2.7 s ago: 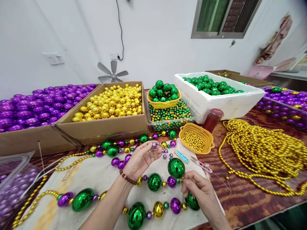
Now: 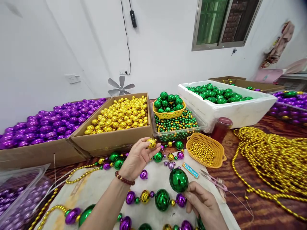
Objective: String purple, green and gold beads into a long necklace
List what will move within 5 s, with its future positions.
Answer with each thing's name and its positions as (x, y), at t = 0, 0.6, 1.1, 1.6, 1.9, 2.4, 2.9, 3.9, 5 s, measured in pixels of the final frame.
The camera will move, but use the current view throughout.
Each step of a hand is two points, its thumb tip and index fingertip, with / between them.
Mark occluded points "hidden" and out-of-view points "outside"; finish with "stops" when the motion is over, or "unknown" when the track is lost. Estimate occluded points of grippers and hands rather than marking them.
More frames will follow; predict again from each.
large green bead: (178, 180) (178, 184) (178, 184) (178, 184) (178, 184) (178, 176) (175, 170) (172, 178) (173, 174)
medium gold bead: (152, 144) (155, 147) (156, 147) (157, 147) (159, 149) (164, 156) (171, 158) (185, 162) (189, 164)
small light purple bead: hidden hidden hidden hidden hidden (167, 165) (172, 166) (180, 168) (183, 167)
long needle with thread: (185, 191) (167, 165) (167, 165) (166, 164) (167, 164) (183, 186) (179, 178) (189, 158) (200, 158)
left hand: (150, 143)/(152, 139) (153, 146)/(156, 144) (153, 147)/(156, 144) (153, 148)/(155, 143) (157, 150)/(157, 142) (158, 157)/(160, 150) (168, 147)/(168, 146) (186, 160)/(189, 160) (190, 160)/(193, 165)
right hand: (188, 190)/(186, 198) (187, 195)/(187, 204) (186, 195)/(187, 203) (186, 195)/(187, 203) (185, 194)/(186, 203) (184, 187)/(183, 191) (179, 180)/(182, 183) (187, 153)/(188, 156) (203, 154)/(201, 156)

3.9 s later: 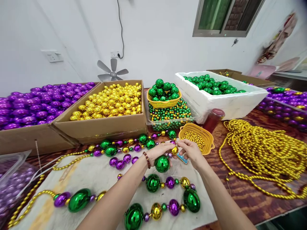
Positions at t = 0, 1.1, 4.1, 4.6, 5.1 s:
large green bead: (162, 164) (162, 160) hidden hidden (149, 144)
medium gold bead: (175, 150) (179, 151) hidden (157, 163) (157, 163)
long needle with thread: (179, 146) (189, 146) hidden hidden (242, 156)
left hand: (176, 147)/(179, 148) (180, 148)/(182, 152) (155, 155)/(158, 152) (159, 149)/(160, 146) (164, 117)/(162, 116)
right hand: (177, 142)/(178, 145) (193, 142)/(190, 144) unknown

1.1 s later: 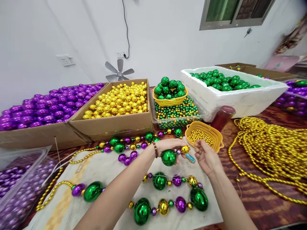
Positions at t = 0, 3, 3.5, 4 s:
large green bead: (168, 158) hidden hidden (155, 142)
medium gold bead: (185, 149) hidden (163, 161) (163, 161)
long needle with thread: (196, 144) hidden hidden (254, 156)
left hand: (187, 146)/(189, 150) (161, 153)/(164, 149) (165, 146)/(166, 144) (169, 115)/(167, 114)

